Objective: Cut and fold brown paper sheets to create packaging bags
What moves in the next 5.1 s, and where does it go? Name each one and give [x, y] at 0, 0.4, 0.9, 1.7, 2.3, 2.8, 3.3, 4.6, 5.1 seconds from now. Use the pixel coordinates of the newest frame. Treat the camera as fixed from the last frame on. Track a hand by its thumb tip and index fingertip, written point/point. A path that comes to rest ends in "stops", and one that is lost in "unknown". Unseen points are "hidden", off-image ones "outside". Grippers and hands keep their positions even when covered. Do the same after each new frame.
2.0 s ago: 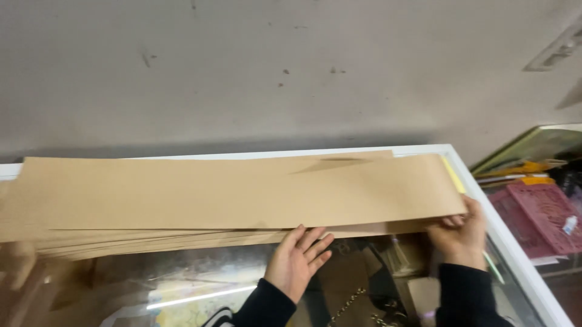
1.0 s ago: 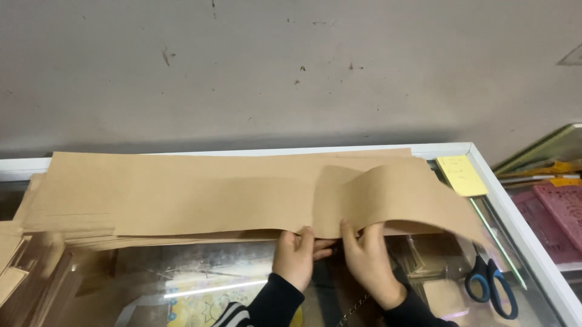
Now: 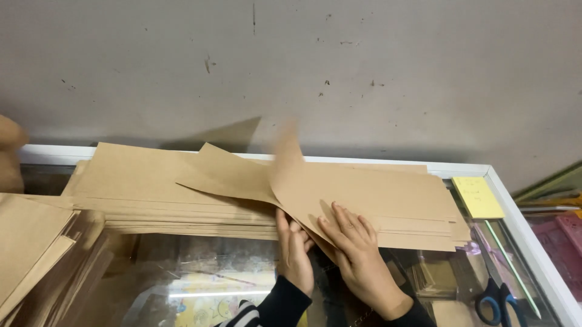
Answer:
brown paper strip: [291, 193] [298, 204] [293, 204] [390, 318] outside [382, 307] [381, 310] [384, 312] [387, 310]
left hand: [293, 226]/[279, 204] [297, 220]/[297, 229] [301, 226]/[308, 228] [299, 256]/[288, 235] [296, 278]/[290, 275] [285, 272]/[293, 274] [286, 264]/[295, 272] stops
right hand: [337, 245]/[319, 221] [345, 246]/[358, 200] [367, 217]/[360, 215] outside outside outside outside outside outside

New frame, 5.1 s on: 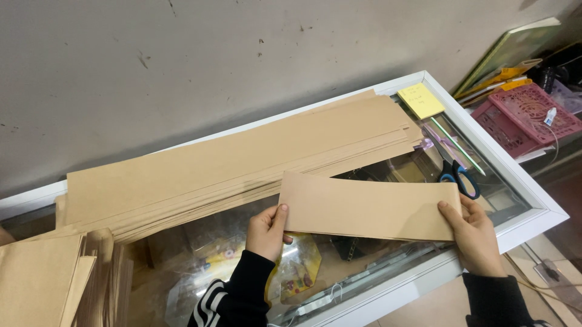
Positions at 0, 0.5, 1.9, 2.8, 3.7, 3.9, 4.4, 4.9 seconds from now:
brown paper strip: [368, 208] [369, 208] [344, 202] [335, 203] [329, 200] [329, 200] [327, 198] [324, 199]
left hand: [284, 206]/[294, 212] [284, 206]/[292, 213] [264, 202]/[270, 208] [263, 202]/[272, 209] [254, 199]/[257, 200] [254, 199]/[259, 200] [250, 197]/[252, 198] [243, 196]/[242, 194]
right hand: [443, 202]/[450, 195] [442, 203]/[452, 195] [370, 203]/[400, 183] [390, 199]/[422, 181] [410, 207]/[410, 183] [411, 210]/[411, 185] [408, 210]/[409, 183] [402, 210]/[409, 181]

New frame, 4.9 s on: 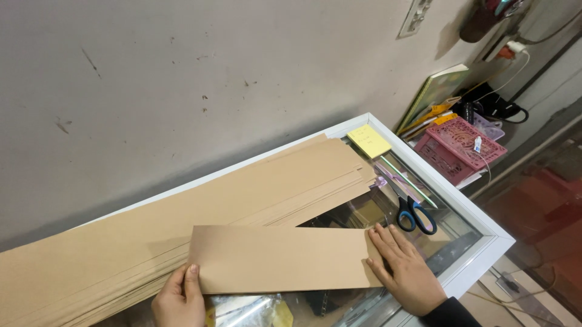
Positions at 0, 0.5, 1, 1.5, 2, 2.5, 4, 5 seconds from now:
brown paper strip: [286, 259] [287, 257] [286, 272] [291, 268] [291, 270] [291, 269] [288, 271] [268, 275]
left hand: [192, 268]/[192, 265] [276, 282]/[278, 270] [417, 318]/[384, 276] [418, 318]/[395, 279] [419, 318]/[395, 281] [420, 320]/[395, 283] [247, 279]/[180, 280] [187, 298]/[166, 310]
right hand: [367, 261]/[370, 228] [374, 258]/[370, 229] [383, 253]/[373, 233] [395, 270]/[391, 268] [381, 232]/[378, 234] [386, 253]/[383, 255] [413, 297]/[408, 293] [415, 296]/[411, 295]

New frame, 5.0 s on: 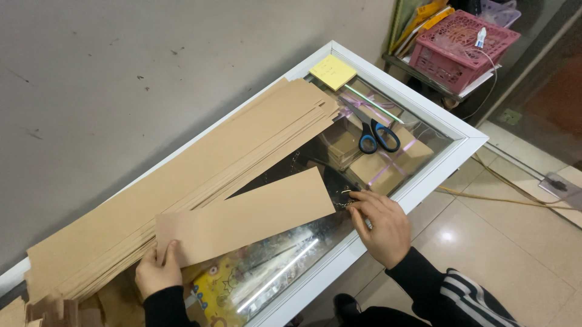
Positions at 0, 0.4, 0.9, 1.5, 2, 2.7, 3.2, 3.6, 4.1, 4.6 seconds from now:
brown paper strip: [246, 216] [254, 212] [272, 223] [307, 240] [246, 250] [292, 200] [270, 181] [227, 177] [231, 189] [234, 188]
black and blue scissors: [371, 128] [371, 128] [371, 128] [371, 128] [371, 128] [371, 128] [371, 128] [371, 128] [365, 134] [348, 213]
left hand: [174, 243]/[165, 254] [174, 246]/[174, 242] [207, 262]/[202, 282] [235, 281]/[239, 306] [147, 275]/[181, 272] [295, 254]/[310, 250] [261, 200]/[281, 202] [243, 197]/[254, 208] [233, 201]/[253, 212] [238, 200]/[244, 223]
right hand: [350, 209]/[350, 209] [335, 225]/[335, 224] [306, 257]/[307, 234] [261, 306]/[265, 238] [286, 249]/[305, 267] [379, 124]/[381, 136] [381, 120]/[378, 125] [359, 91]/[353, 104] [360, 142]/[365, 131] [337, 209]/[332, 200]

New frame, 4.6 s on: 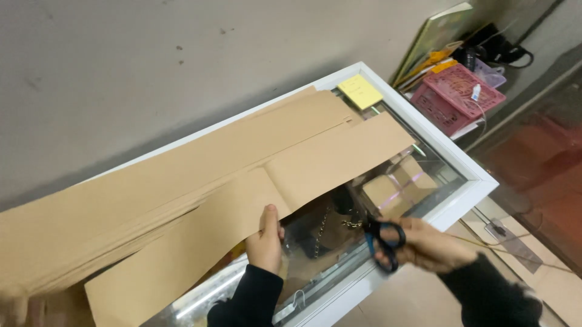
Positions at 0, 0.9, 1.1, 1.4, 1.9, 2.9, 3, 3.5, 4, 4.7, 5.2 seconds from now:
black and blue scissors: [378, 236] [307, 244] [302, 246] [302, 244] [302, 245] stops
right hand: [385, 233]/[368, 222] [325, 249]/[314, 253] [318, 247]/[308, 256] [318, 245]/[304, 246] [318, 243]/[304, 247] [317, 246]/[303, 248] [317, 246]/[303, 248] [314, 251]/[308, 258] [313, 254]/[310, 258] [313, 256]/[315, 265] [314, 257]/[315, 265]

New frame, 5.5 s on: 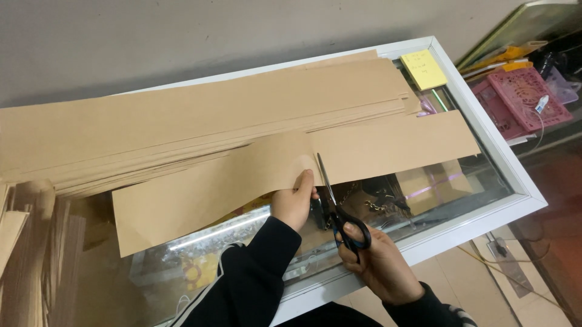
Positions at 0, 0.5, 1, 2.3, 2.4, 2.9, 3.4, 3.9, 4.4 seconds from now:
brown paper strip: [307, 160] [306, 160] [308, 161] [308, 163] [309, 163] [308, 162] [303, 162] [214, 196] [230, 188]
black and blue scissors: [338, 213] [336, 214] [341, 211] [334, 191] [333, 188] [331, 189] [331, 189] [334, 202] [319, 222]
left hand: [308, 171]/[317, 197] [308, 171]/[317, 197] [309, 173]/[317, 197] [308, 178]/[318, 199] [308, 178]/[318, 198] [307, 177]/[318, 198] [306, 178]/[316, 197] [296, 175]/[305, 177] [305, 178]/[310, 176]
right hand: [346, 227]/[343, 233] [344, 229]/[339, 230] [348, 223]/[344, 234] [342, 203]/[341, 210] [342, 200]/[339, 206] [339, 202]/[338, 208] [338, 204]/[336, 206] [337, 224]/[339, 196] [327, 223]/[325, 210]

